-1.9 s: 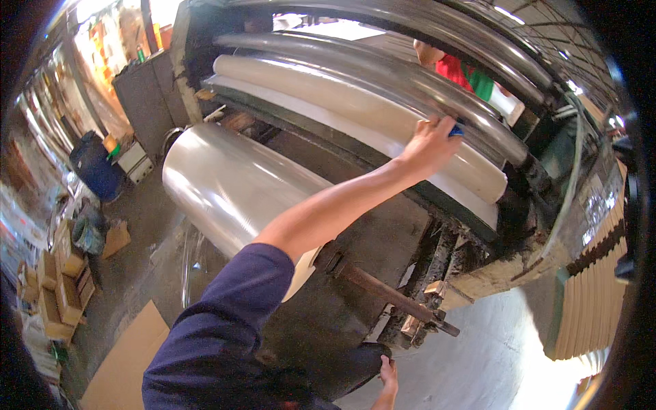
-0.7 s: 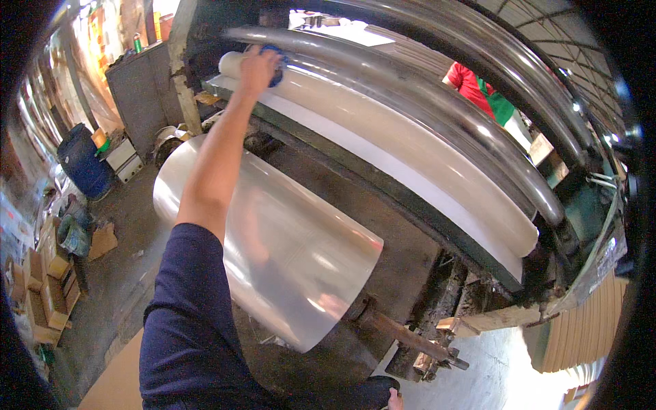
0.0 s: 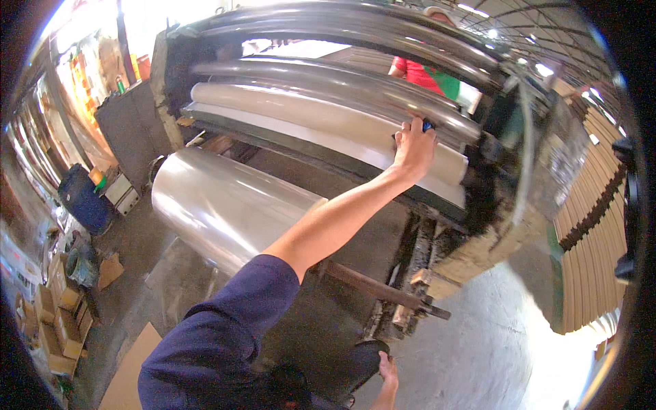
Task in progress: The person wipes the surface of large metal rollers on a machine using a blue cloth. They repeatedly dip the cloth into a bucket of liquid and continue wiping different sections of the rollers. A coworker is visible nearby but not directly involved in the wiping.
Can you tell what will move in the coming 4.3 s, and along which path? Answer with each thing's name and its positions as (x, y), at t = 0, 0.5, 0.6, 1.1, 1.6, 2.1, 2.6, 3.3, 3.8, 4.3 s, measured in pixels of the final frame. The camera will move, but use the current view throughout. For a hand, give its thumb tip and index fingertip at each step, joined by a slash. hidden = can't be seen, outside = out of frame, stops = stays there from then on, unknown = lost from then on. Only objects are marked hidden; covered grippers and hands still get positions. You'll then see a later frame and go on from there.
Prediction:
blue cloth: (424, 126) (453, 358) (456, 359) (494, 324) (498, 265) (471, 246) (441, 242) hidden hidden (442, 243)
left hand: (430, 138)/(423, 133) (459, 334)/(465, 339) (459, 336)/(466, 342) (492, 310)/(498, 314) (495, 253)/(500, 257) (464, 238)/(469, 239) (443, 239)/(437, 242) (435, 259)/(429, 258) (437, 259)/(431, 257) (443, 240)/(440, 244)
right hand: (379, 352)/(384, 356) (370, 406)/(364, 407) outside outside (485, 361)/(480, 364) (509, 253)/(507, 256) (473, 268)/(471, 272) (470, 255)/(467, 258) (467, 255)/(465, 259) (467, 240)/(465, 241)

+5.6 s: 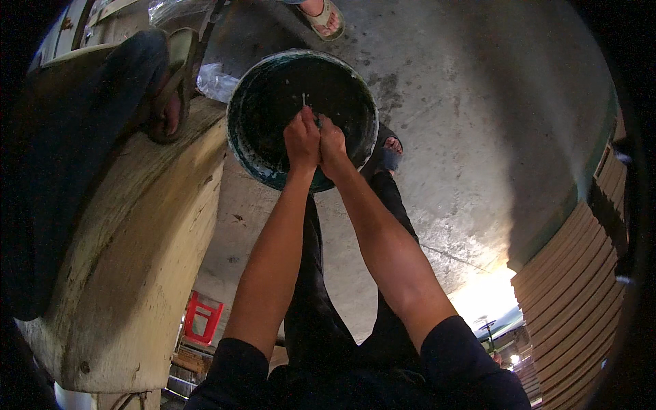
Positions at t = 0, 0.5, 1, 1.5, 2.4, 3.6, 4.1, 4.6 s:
blue cloth: (317, 122) (326, 132) (322, 128) (318, 124) hidden (297, 313) (325, 341) (337, 352)
left hand: (308, 106)/(313, 116) (321, 125)/(318, 111) (323, 126)/(318, 114) (310, 130)/(318, 128) (309, 134)/(321, 130) (273, 317)/(277, 298) (338, 369)/(343, 365) (329, 357)/(326, 350)
right hand: (323, 114)/(308, 122) (333, 122)/(316, 124) (325, 110)/(309, 122) (325, 121)/(303, 133) (314, 132)/(306, 141) (285, 383)/(271, 350) (267, 374)/(256, 352) (229, 347)/(222, 336)

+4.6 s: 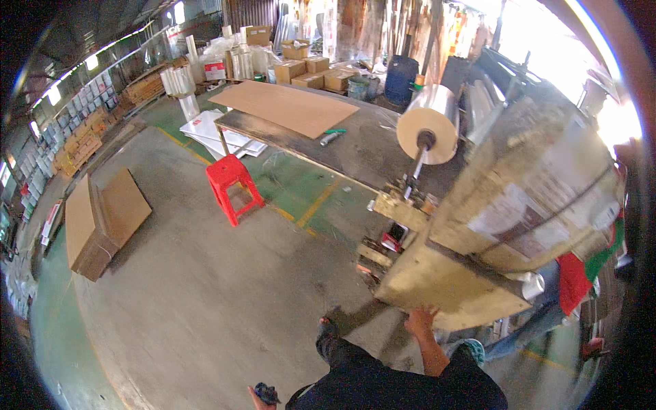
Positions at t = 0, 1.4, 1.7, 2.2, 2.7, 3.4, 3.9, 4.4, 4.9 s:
blue cloth: (266, 394) (228, 211) (221, 215) (224, 219) (228, 226) (258, 205) (345, 139) (418, 95) (462, 67)
left hand: (248, 382)/(259, 379) (238, 205)/(235, 208) (228, 217)/(225, 219) (234, 212)/(230, 215) (235, 222)/(231, 226) (267, 199)/(264, 201) (345, 127)/(352, 135) (414, 84)/(423, 90) (459, 57)/(456, 61)
right hand: (397, 318)/(400, 314) (263, 256)/(266, 261) (258, 266)/(257, 266) (280, 276)/(285, 276) (287, 268)/(292, 267) (305, 271)/(307, 273) (342, 285)/(341, 289) (300, 251)/(295, 253) (308, 255)/(302, 257)

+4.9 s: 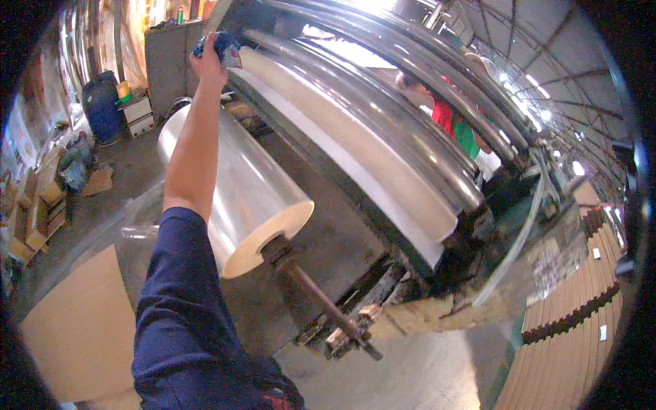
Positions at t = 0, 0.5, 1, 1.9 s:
blue cloth: (222, 49) (270, 59) (311, 80) (378, 137)
left hand: (213, 35)/(201, 44) (267, 50)/(257, 48) (305, 80)/(302, 72) (373, 149)/(368, 131)
right hand: (314, 407)/(308, 409) (334, 403)/(331, 404) (339, 386)/(335, 388) (373, 369)/(367, 367)

